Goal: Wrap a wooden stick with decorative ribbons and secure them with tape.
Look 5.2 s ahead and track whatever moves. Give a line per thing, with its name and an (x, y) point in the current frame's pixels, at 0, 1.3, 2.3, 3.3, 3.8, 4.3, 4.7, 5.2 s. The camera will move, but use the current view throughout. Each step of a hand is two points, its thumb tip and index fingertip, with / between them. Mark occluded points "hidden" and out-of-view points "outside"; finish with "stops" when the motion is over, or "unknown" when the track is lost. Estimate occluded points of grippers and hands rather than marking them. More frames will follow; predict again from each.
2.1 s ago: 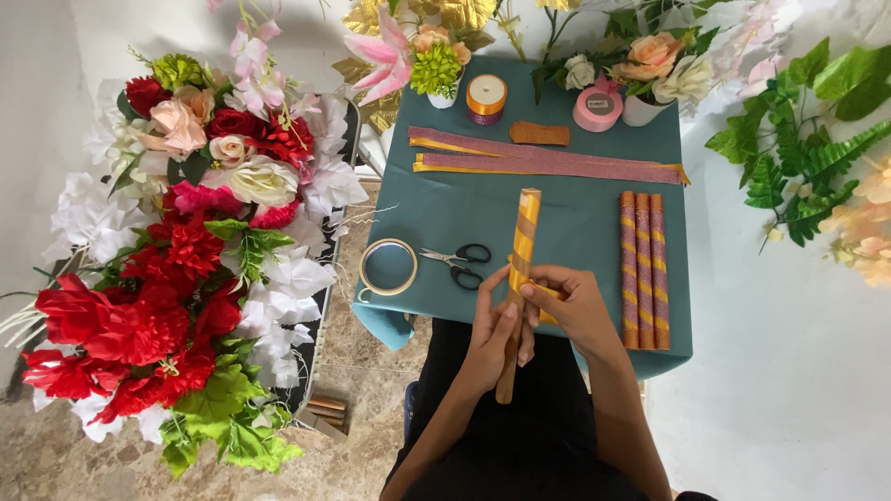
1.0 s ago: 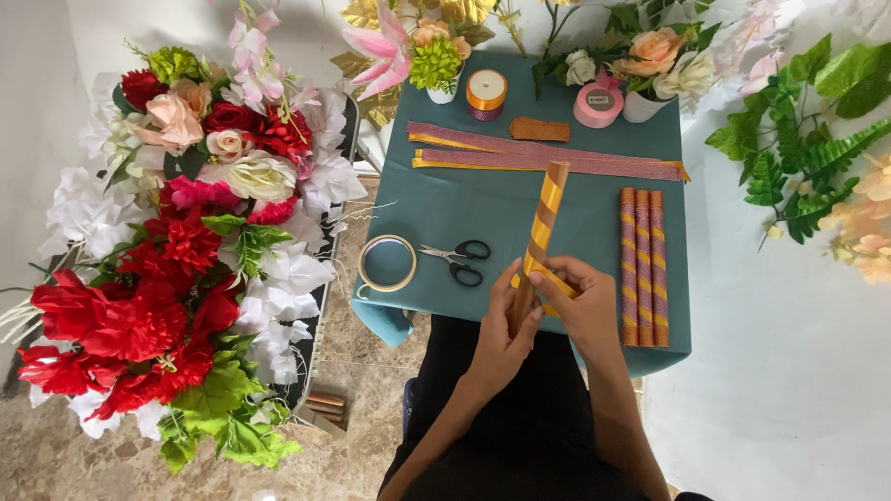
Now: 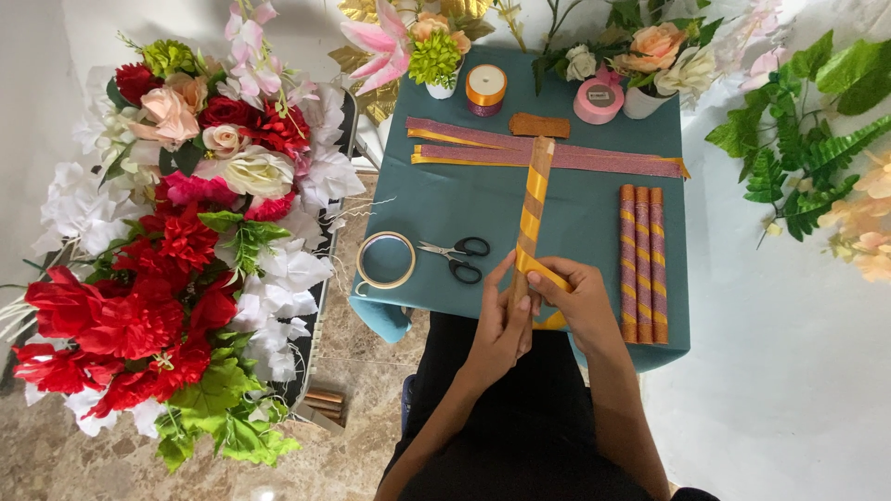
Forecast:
wooden stick: (529, 242) (545, 223) (544, 213) (540, 202) (548, 200) (538, 206) (545, 211) (526, 217)
yellow satin ribbon: (530, 227) (546, 217) (545, 204) (540, 200) (549, 197) (538, 203) (545, 208) (526, 216)
left hand: (523, 303)/(510, 257) (530, 302)/(518, 256) (527, 301)/(517, 256) (523, 301)/(512, 251) (529, 299)/(514, 251) (521, 302)/(507, 249) (525, 306)/(531, 296) (516, 298)/(532, 283)

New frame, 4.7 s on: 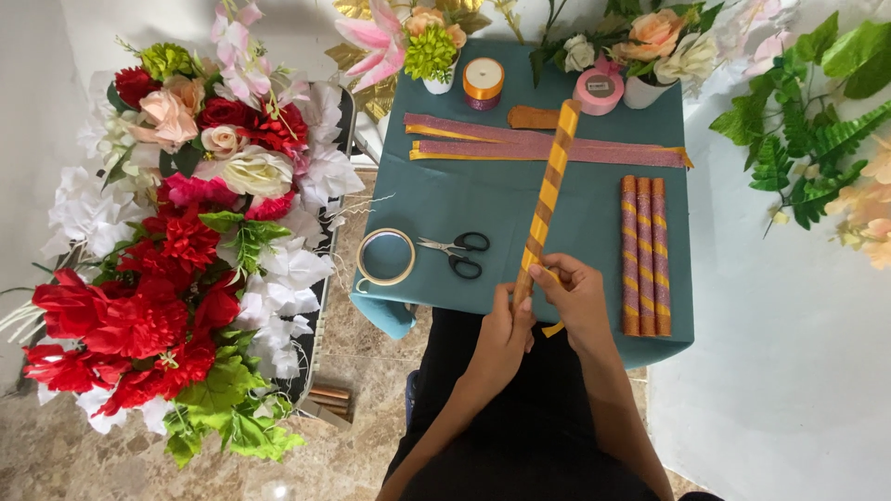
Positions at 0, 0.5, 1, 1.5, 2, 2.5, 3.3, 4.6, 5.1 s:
wooden stick: (546, 205) (527, 211) (511, 205) (533, 222) (520, 244) (515, 254) (510, 255) (498, 250) (502, 250)
yellow satin ribbon: (546, 202) (527, 210) (511, 205) (533, 222) (520, 244) (515, 254) (510, 255) (498, 250) (502, 250)
left hand: (527, 300)/(533, 290) (517, 293)/(534, 278) (510, 288)/(528, 295) (513, 294)/(537, 299) (509, 306)/(529, 307) (506, 316)/(527, 312) (509, 328)/(505, 322) (508, 330)/(510, 317) (512, 331)/(516, 314)
right hand: (529, 265)/(529, 264) (524, 267)/(515, 271) (523, 275)/(510, 273) (520, 277)/(515, 282) (523, 298)/(514, 298) (512, 306)/(504, 305) (519, 315)/(521, 329) (509, 320)/(515, 330) (507, 326)/(514, 333)

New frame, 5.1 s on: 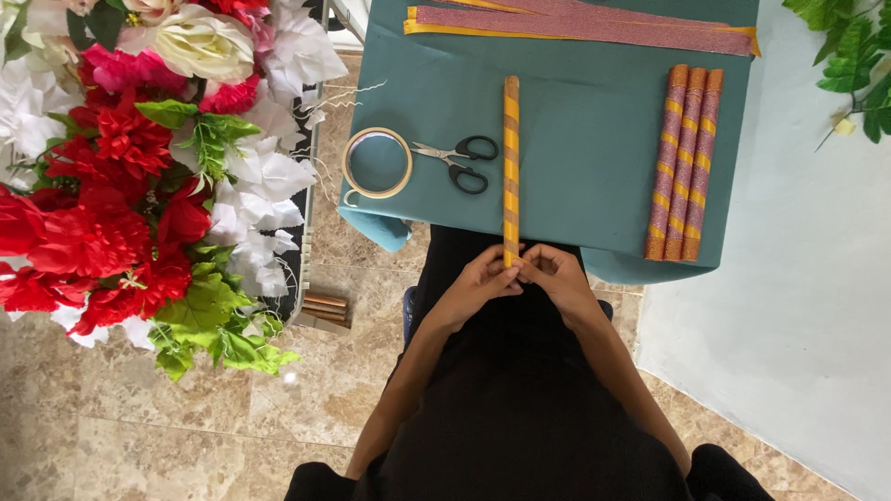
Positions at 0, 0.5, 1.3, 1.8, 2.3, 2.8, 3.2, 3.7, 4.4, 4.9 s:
small piece of tape: hidden hidden hidden hidden hidden hidden hidden hidden (324, 233) (329, 260)
left hand: (517, 268)/(522, 248) (511, 266)/(519, 256) (505, 266)/(511, 257) (505, 267)/(497, 238) (504, 265)/(498, 246) (509, 265)/(508, 250) (505, 264)/(510, 253) (504, 256)/(504, 244) (507, 250)/(511, 238) (512, 257)/(517, 246)
right hand: (511, 261)/(518, 268) (507, 261)/(514, 267) (504, 257)/(511, 261) (498, 254)/(498, 261) (501, 254)/(496, 260) (523, 239)/(512, 257) (491, 254)/(484, 287) (331, 233)/(334, 228) (317, 236)/(326, 233) (324, 256)/(334, 257)

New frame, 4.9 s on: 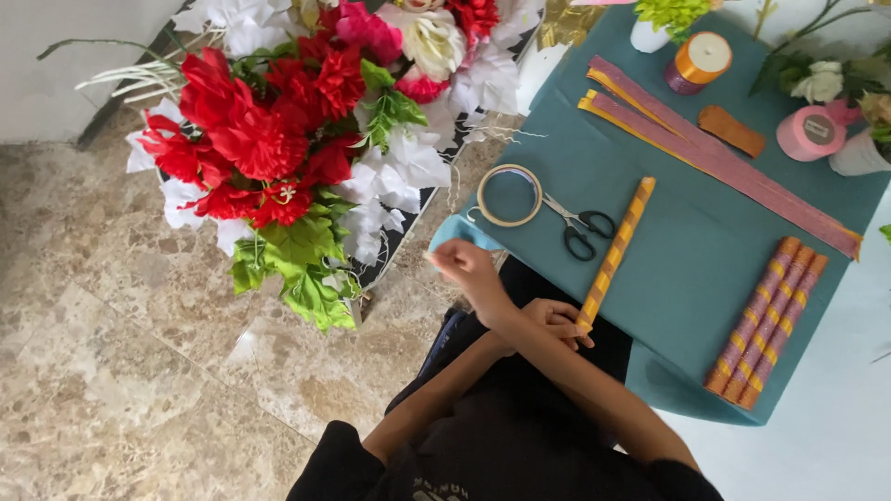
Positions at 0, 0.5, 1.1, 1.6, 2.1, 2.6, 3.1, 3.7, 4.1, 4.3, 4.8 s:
wooden stick: (615, 255) (621, 253) (629, 253) (628, 252) (624, 253) (629, 254) (626, 254) (624, 254) (624, 255) (622, 255) (633, 260)
yellow satin ribbon: (615, 255) (621, 253) (629, 253) (628, 252) (624, 253) (629, 254) (626, 254) (624, 254) (624, 255) (622, 255) (633, 260)
small piece of tape: (427, 256) (619, 317) (604, 335) (600, 334) (599, 334) hidden hidden hidden hidden hidden hidden
left hand: (586, 332)/(589, 325) (593, 333)/(596, 324) (599, 334)/(603, 325) (599, 337)/(603, 327) (596, 337)/(603, 328) (612, 339)/(615, 329) (607, 338)/(612, 323) (601, 336)/(605, 317) (603, 336)/(606, 317) (603, 335)/(607, 319) (601, 344)/(608, 326)
right hand: (427, 251)/(431, 256) (625, 316)/(625, 320) (606, 329)/(604, 335) (598, 330)/(600, 340) (601, 332)/(602, 342) (603, 336)/(607, 345) (602, 337)/(602, 344) (599, 338)/(593, 328) (601, 335)/(593, 328) (607, 335)/(595, 327) (630, 324)/(605, 324)

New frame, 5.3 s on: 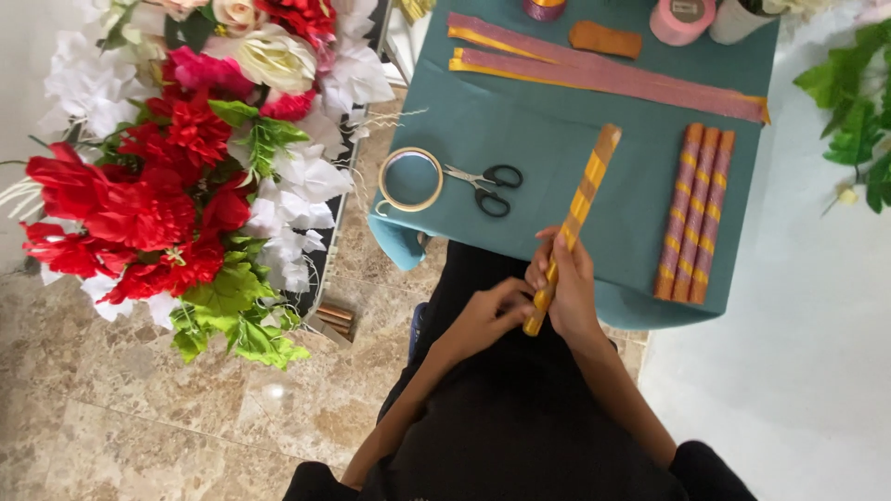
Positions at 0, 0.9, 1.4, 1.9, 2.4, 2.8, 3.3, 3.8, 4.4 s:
wooden stick: (572, 230) (506, 256) (509, 214) (515, 208) (517, 214) (513, 215) (508, 218) (503, 220) (499, 221)
yellow satin ribbon: (572, 230) (506, 256) (509, 214) (515, 208) (517, 214) (513, 215) (508, 218) (503, 220) (498, 225)
pink glitter ribbon strip: (610, 81) (610, 81) (610, 81) (610, 81) (608, 85) (614, 80) (615, 56) (574, 265) (530, 243)
left hand: (533, 307)/(537, 293) (487, 183)/(507, 191) (503, 136)/(522, 146) (520, 131)/(541, 142) (522, 140)/(541, 153) (520, 142)/(537, 155) (517, 145)/(533, 159) (506, 148)/(524, 162) (503, 152)/(531, 166)
right hand: (561, 235)/(538, 238) (522, 259)/(516, 271) (497, 8)/(497, 8) (477, 1)/outside (478, 54)/(486, 39) (492, 24)/(496, 25) outside (578, 101)/(574, 118) (518, 159)/(529, 163)

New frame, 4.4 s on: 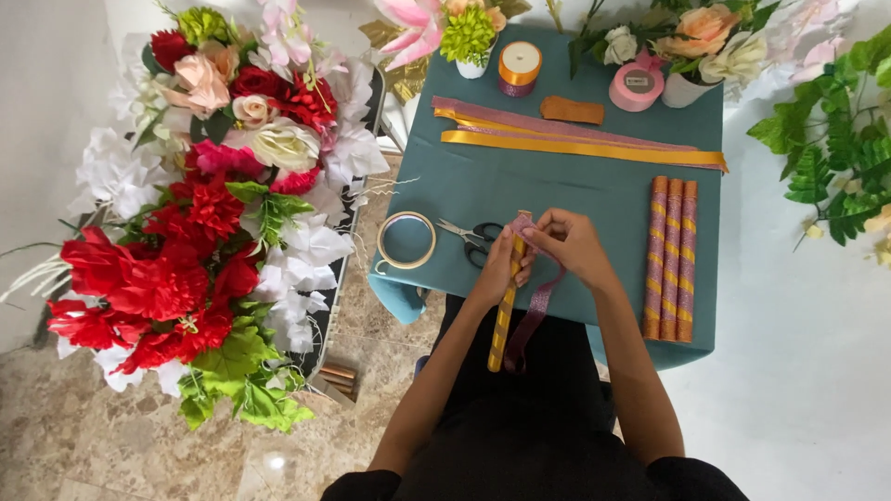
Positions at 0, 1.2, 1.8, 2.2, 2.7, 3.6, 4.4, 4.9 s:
pink glitter ribbon strip: (537, 303) (525, 330) (565, 288) (567, 292) (565, 295) (559, 294) (552, 297) (546, 298)
small piece of tape: hidden hidden (350, 308) (341, 309) (527, 223) hidden hidden hidden
left hand: (508, 227)/(534, 237) (528, 231)/(536, 220) (528, 233)/(537, 221) (530, 232)/(541, 222) (538, 237)/(546, 224) (532, 236)/(539, 244) (528, 236)/(537, 217) (526, 233)/(531, 211)
right hand: (523, 235)/(533, 237) (446, 223)/(451, 217) (347, 310)/(348, 304) (339, 310)/(341, 304) (527, 217)/(536, 216) (538, 216)/(551, 220) (532, 219)/(529, 217) (521, 217)/(522, 217)

